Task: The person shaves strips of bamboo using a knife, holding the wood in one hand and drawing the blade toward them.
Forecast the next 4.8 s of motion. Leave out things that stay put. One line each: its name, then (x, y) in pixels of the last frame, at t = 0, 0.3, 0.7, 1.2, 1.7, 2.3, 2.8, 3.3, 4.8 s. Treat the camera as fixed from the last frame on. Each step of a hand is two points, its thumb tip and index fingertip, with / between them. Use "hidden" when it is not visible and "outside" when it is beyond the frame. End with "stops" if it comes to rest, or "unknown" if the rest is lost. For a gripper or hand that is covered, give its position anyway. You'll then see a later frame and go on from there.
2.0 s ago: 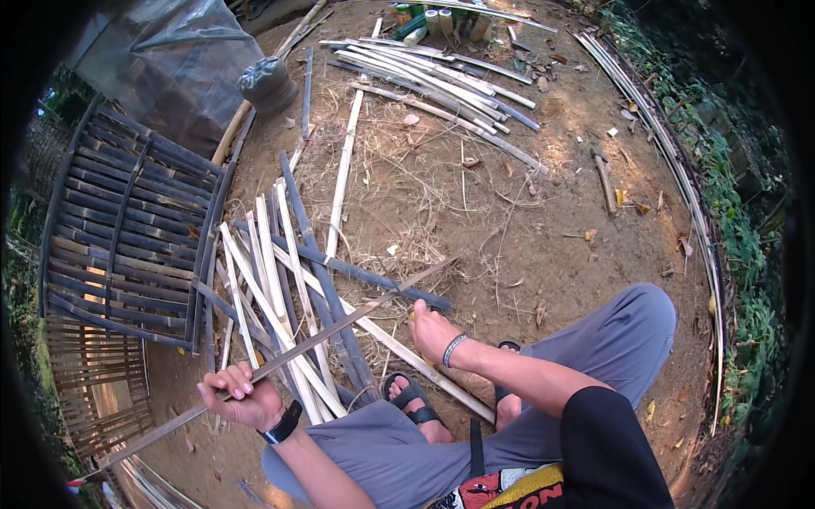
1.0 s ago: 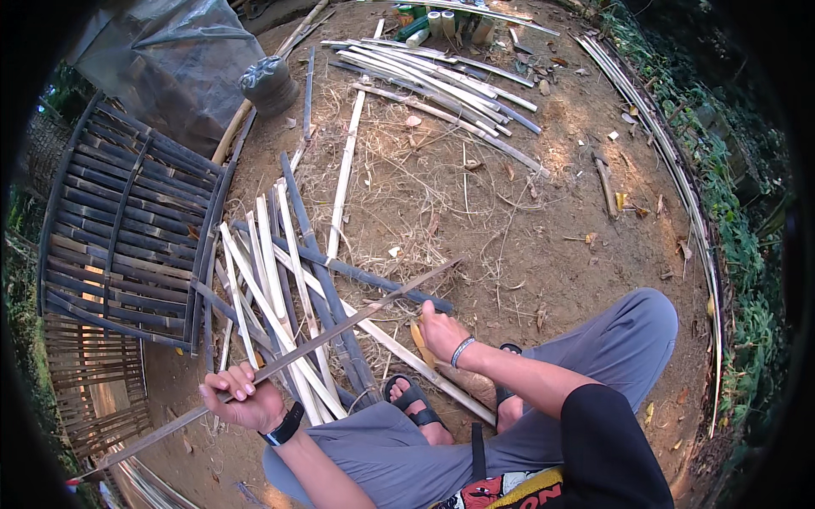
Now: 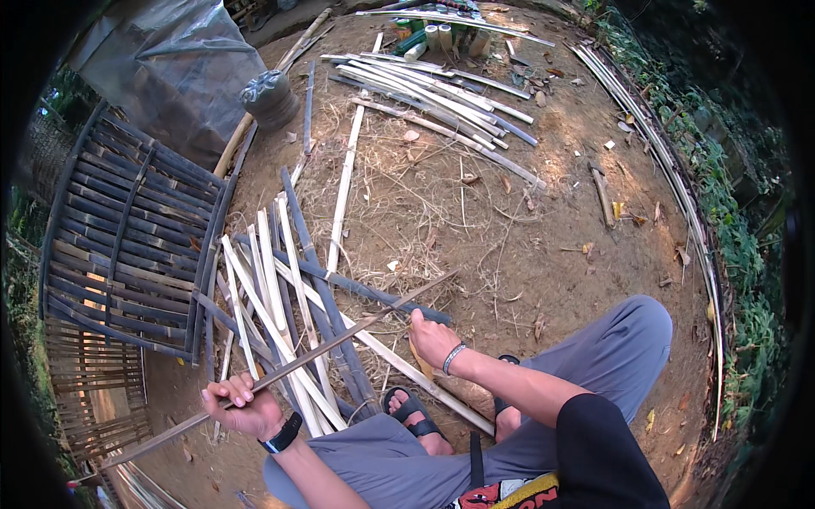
knife with yellow handle: (409, 317) (406, 320) (419, 315) (424, 314) (418, 313) (425, 311) (409, 316) (418, 311) (428, 303)
wide bamboo strip with dark back: (288, 369) (288, 369) (287, 367) (270, 374) (277, 373) (275, 369) (279, 369) (279, 370) (290, 364)
right hand: (420, 330)/(423, 322) (421, 330)/(422, 325) (420, 327)/(427, 319) (427, 325)/(435, 317) (425, 322)/(430, 317) (428, 322)/(436, 315) (414, 329)/(417, 321) (419, 329)/(424, 322) (443, 312)/(449, 304)

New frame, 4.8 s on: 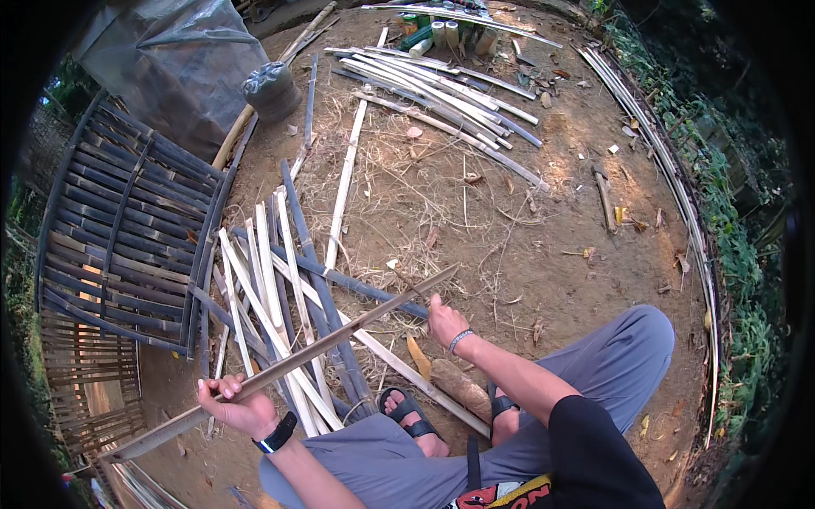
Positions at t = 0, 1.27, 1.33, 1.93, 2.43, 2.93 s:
knife with yellow handle: (428, 303) (407, 286) (391, 297) (455, 323) (466, 316) hidden
wide bamboo strip with dark back: (288, 365) (266, 371) (254, 374) (240, 376) (227, 373) (229, 359)
left hand: (196, 384)/(212, 389) (187, 392)/(212, 378) (185, 397)/(211, 379) (203, 411)/(227, 372) (227, 399)/(255, 349) (237, 361)/(255, 336)
right hand: (443, 313)/(449, 304) (407, 309)/(422, 298) (397, 321)/(413, 308) (462, 354)/(475, 333) (471, 339)/(487, 326) (469, 343)/(472, 316)

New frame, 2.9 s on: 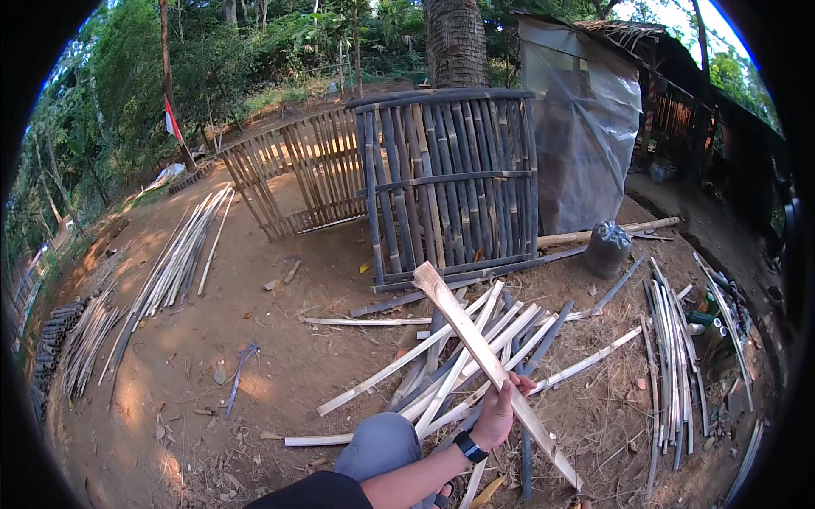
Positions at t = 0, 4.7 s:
wide bamboo strip with dark back: (494, 369) (480, 320)
right hand: outside/(578, 502) (712, 474)/(713, 480)

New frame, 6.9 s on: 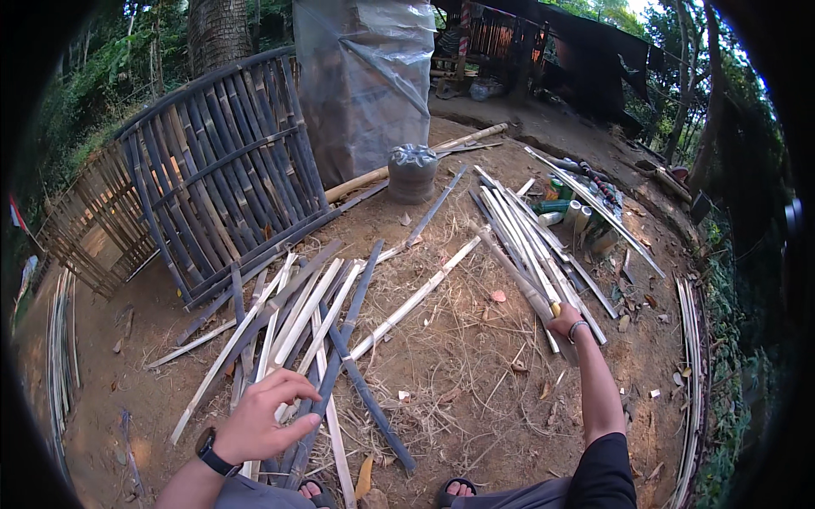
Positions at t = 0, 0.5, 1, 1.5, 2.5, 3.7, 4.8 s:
knife with yellow handle: (549, 299) (393, 319) (385, 336) (452, 286) (408, 333) (383, 360) (404, 355)
pale bamboo strip: (516, 274) (406, 315) (381, 351) (272, 292) (342, 340) (337, 345) (357, 382)
left hand: (316, 418)/(314, 397) (367, 432)/(385, 404) (369, 436)/(375, 416) (101, 299)/(118, 299) (235, 347)/(254, 342) (222, 352)/(246, 363) (302, 442)/(312, 435)
right hand: (548, 326)/(557, 316) (371, 365)/(393, 352) (368, 370)/(385, 364) (433, 300)/(438, 312) (402, 349)/(411, 360) (384, 369)/(398, 381) (413, 367)/(428, 369)

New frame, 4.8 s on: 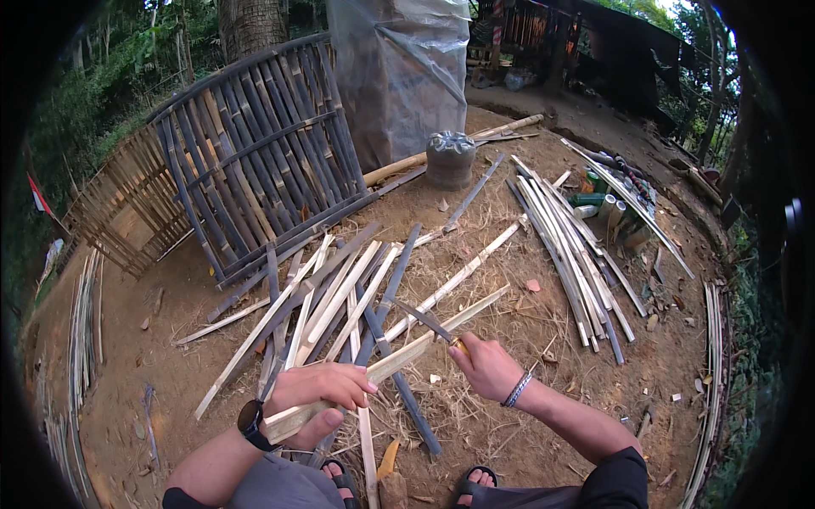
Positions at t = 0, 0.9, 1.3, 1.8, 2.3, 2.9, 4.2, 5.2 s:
knife with yellow handle: (444, 335) (455, 337) (460, 333) (462, 333) (476, 326) (485, 320) (479, 323) (494, 322)
pale bamboo strip: (397, 359) (398, 349) (413, 354) (412, 355) (421, 345) (434, 344) (443, 340) (448, 346)
left hand: (345, 413)/(354, 408) (333, 397)/(337, 391) (351, 418)/(353, 408) (351, 415)/(349, 405) (347, 411)/(343, 400) (353, 418)/(343, 402) (348, 423)/(335, 406) (364, 428)/(351, 412)
right hand: (453, 347)/(467, 350) (463, 344)/(476, 353) (466, 342)/(479, 350) (466, 350)/(479, 352) (474, 342)/(485, 345) (481, 336)/(491, 336) (483, 334)/(491, 333) (491, 334)/(499, 331)

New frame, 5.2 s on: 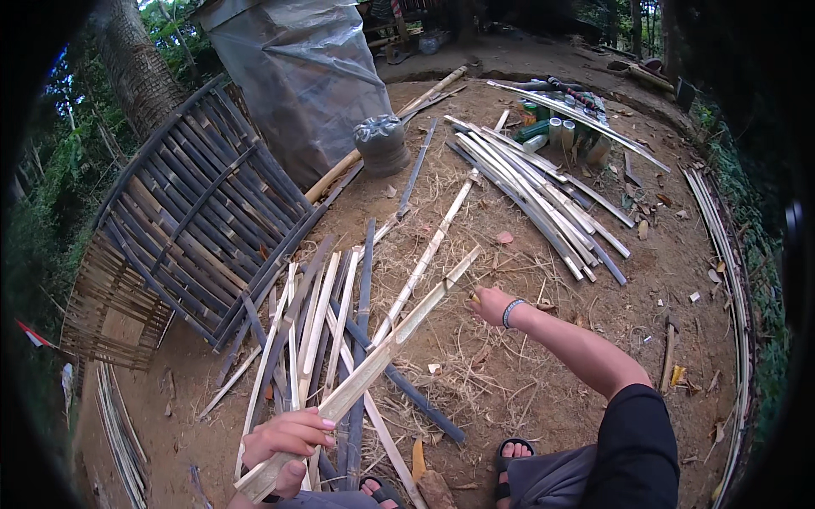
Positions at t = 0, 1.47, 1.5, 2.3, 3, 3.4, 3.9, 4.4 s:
knife with yellow handle: (467, 293) (476, 277) (477, 277) (480, 270) (459, 296) (480, 289) (485, 288) (432, 309)
pale bamboo strip: (377, 359) (386, 343) (387, 342) (389, 328) (392, 352) (434, 358) (438, 348) (319, 361)
left hand: (308, 466)/(305, 449) (294, 461)/(292, 444) (293, 461)/(291, 444) (265, 443)/(267, 431) (317, 474)/(311, 461) outside/(368, 505) outside/(354, 501) (160, 427)/(200, 440)
right hand: (468, 306)/(477, 299) (476, 293)/(485, 287) (475, 294)/(483, 289) (473, 284)/(480, 280) (465, 312)/(474, 305) (484, 304)/(489, 294) (486, 306)/(493, 297) (439, 325)/(456, 325)

